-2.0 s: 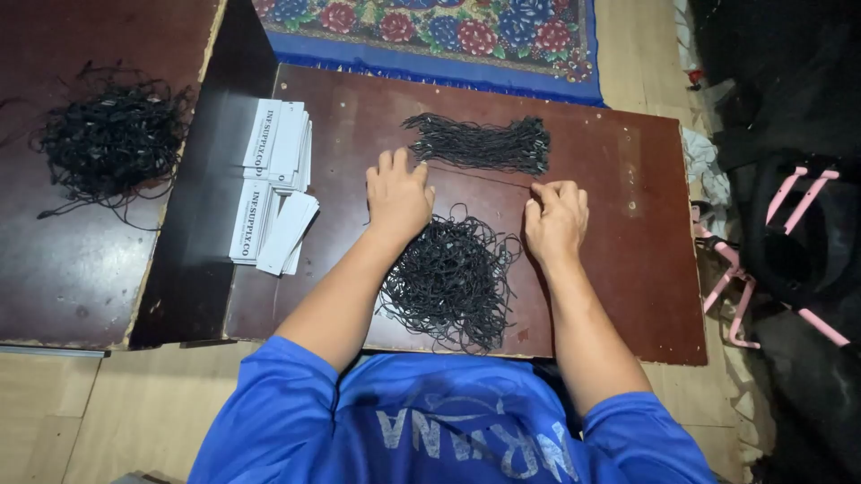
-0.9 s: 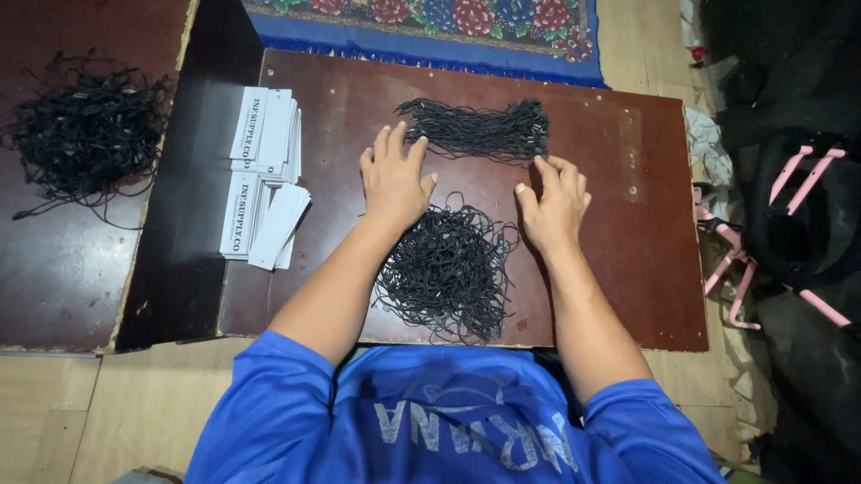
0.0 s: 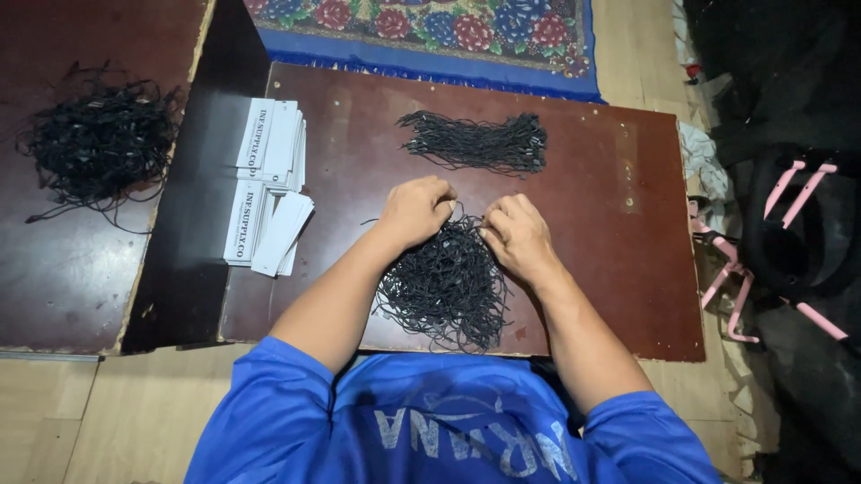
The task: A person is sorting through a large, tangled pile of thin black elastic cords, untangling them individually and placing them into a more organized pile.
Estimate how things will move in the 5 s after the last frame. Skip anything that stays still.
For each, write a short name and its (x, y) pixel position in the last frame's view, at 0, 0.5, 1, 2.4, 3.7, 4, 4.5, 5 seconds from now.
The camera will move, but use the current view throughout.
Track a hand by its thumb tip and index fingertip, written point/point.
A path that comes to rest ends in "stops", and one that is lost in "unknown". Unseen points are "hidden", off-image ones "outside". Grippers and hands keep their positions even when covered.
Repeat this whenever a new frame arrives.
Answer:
left hand: (451, 203)/(452, 200) (487, 236)/(495, 195) (483, 227)/(483, 227) (469, 226)/(486, 216) (464, 231)/(483, 237) (462, 229)/(481, 236) (461, 223)/(482, 229) (475, 210)/(471, 199)
right hand: (480, 228)/(488, 227) (483, 228)/(484, 226) (497, 211)/(490, 209) (481, 224)/(479, 217) (490, 221)/(484, 216) (507, 210)/(498, 204) (483, 229)/(480, 219) (498, 213)/(498, 212)

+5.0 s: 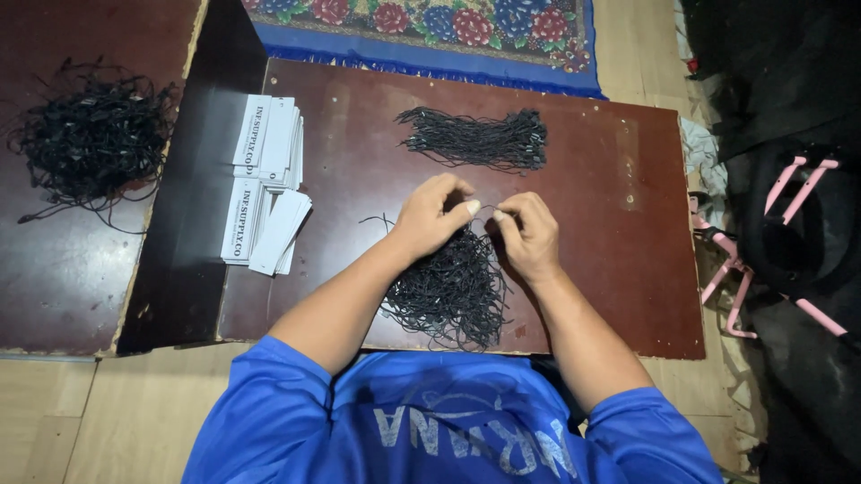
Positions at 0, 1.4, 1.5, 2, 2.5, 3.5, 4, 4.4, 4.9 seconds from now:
thin black elastic cord: (484, 207) (476, 181) (476, 182) (476, 182) (479, 168) hidden hidden hidden hidden
left hand: (475, 206)/(471, 195) (428, 175)/(416, 175) (428, 175)/(416, 175) (410, 169)/(409, 167) (438, 192)/(423, 162) (443, 188)/(455, 165) (454, 194)/(454, 191) (453, 195)/(456, 189) (467, 196)/(476, 187)
right hand: (498, 209)/(499, 208) (530, 190)/(532, 189) (530, 189)/(532, 188) (539, 191)/(537, 186) (525, 198)/(530, 185) (511, 204)/(505, 200) (494, 229)/(496, 226) (489, 229)/(498, 226) (486, 230)/(496, 228)

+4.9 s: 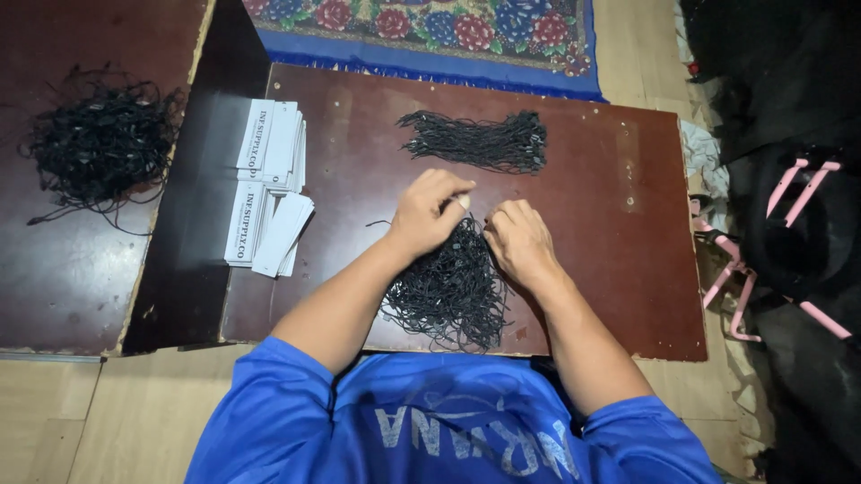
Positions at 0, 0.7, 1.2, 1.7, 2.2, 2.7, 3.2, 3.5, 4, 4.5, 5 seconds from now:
left hand: (468, 199)/(476, 190) (477, 221)/(480, 211) stops
right hand: (487, 233)/(496, 231) (489, 232)/(498, 227) (494, 222)/(502, 224) (494, 219)/(497, 221) (491, 239)/(507, 236) (485, 239)/(497, 239) (491, 229)/(498, 224) (494, 221)/(502, 224) (494, 220)/(494, 213) (496, 222)/(489, 216) (496, 220)/(486, 209)

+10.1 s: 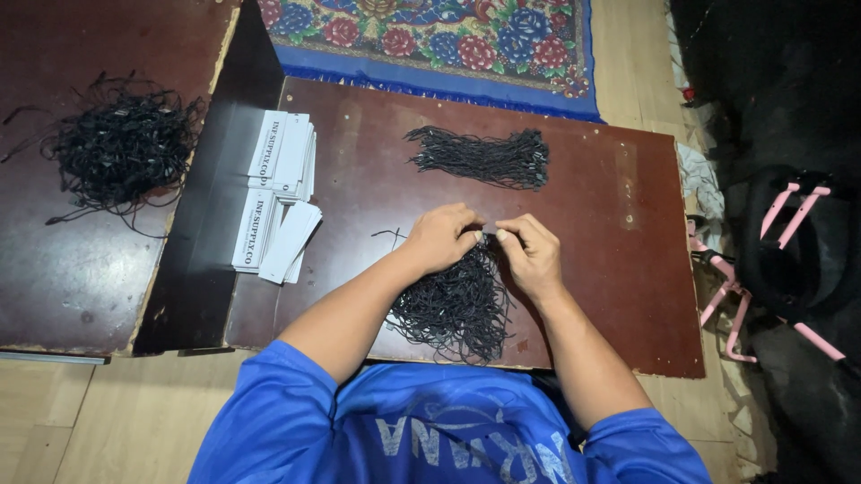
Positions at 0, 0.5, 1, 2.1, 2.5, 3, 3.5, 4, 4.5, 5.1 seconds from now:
thin black elastic cord: hidden (486, 239) (485, 234) (490, 243) (499, 239) (498, 197) (482, 202) (481, 200) (482, 191) (479, 186)
left hand: (479, 235)/(481, 225) (479, 236)/(480, 226) (496, 249)/(507, 210) (495, 267)/(506, 241) (496, 254)/(495, 258) (455, 189)/(454, 197) (434, 189)/(423, 189) (424, 195)/(422, 193) (445, 210)/(429, 181) (448, 208)/(428, 177)
right hand: (502, 229)/(496, 225) (495, 234)/(492, 230) (490, 241)/(490, 236) (497, 238)/(500, 235) (511, 226)/(512, 225) (552, 207)/(556, 204) (531, 211)/(536, 208) (545, 213)/(539, 207) (524, 222)/(528, 208) (508, 227)/(527, 197)

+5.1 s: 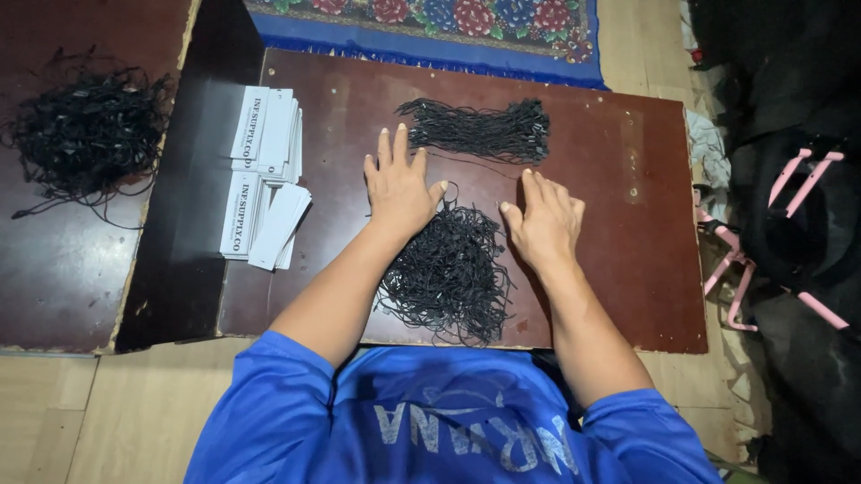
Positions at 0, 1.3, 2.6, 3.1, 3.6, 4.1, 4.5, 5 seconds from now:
left hand: (443, 187)/(422, 154) (465, 202)/(460, 168) (461, 204)/(456, 194) (461, 204)/(456, 194) (460, 203)/(456, 194) (461, 203)/(455, 194) (460, 202)/(456, 193) (474, 226)/(466, 207)
right hand: (506, 205)/(526, 173) (491, 211)/(501, 182) (488, 220)/(496, 213) (482, 224)/(493, 215) (491, 215)/(498, 214) (499, 218)/(503, 215) (491, 221)/(499, 217) (491, 221)/(501, 222)

